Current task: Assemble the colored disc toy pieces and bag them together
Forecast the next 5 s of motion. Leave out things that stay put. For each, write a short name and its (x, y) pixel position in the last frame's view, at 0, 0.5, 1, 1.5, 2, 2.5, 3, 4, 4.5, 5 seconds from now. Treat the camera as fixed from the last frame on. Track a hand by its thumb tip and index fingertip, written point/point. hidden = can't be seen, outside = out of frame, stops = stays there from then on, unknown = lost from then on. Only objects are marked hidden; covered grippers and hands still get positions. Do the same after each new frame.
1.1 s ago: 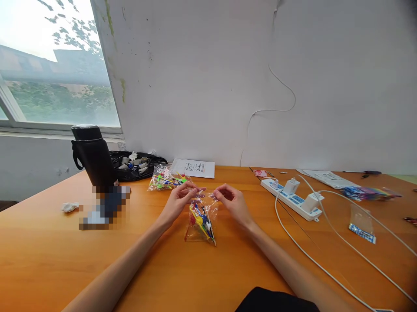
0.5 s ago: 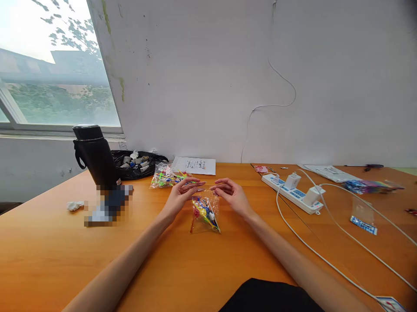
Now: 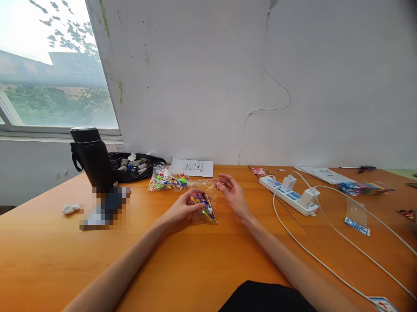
clear bag of colorful toy pieces: (203, 205) (201, 194) (240, 180) (243, 182) stops
clear bag of colorful toy pieces: (178, 182) (178, 182) (178, 182) (178, 182) (178, 182) (187, 178) (195, 192) (205, 194) (208, 194) (212, 193)
left hand: (206, 204)/(206, 194) (194, 189)/(196, 183) (196, 191)/(199, 190) (198, 196)/(201, 195) (189, 199)/(192, 189) (190, 200)/(193, 191) (194, 200)/(195, 194) (192, 190)/(190, 178) (188, 189)/(192, 183) (187, 188)/(189, 182)
right hand: (217, 185)/(217, 179) (205, 198)/(206, 192) (244, 182)/(245, 184) (250, 181)/(253, 179) (178, 247)/(173, 259) unknown

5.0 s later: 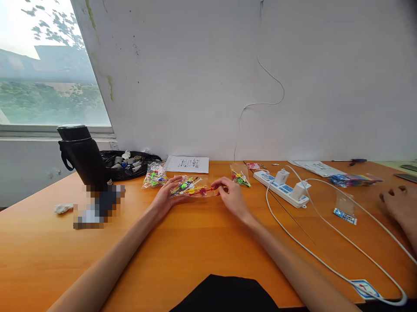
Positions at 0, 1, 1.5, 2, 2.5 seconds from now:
left hand: (181, 184)/(183, 177) (185, 188)/(188, 181) (186, 189)/(189, 182) stops
right hand: (219, 185)/(211, 187) (208, 202)/(202, 192) (204, 201)/(200, 184) stops

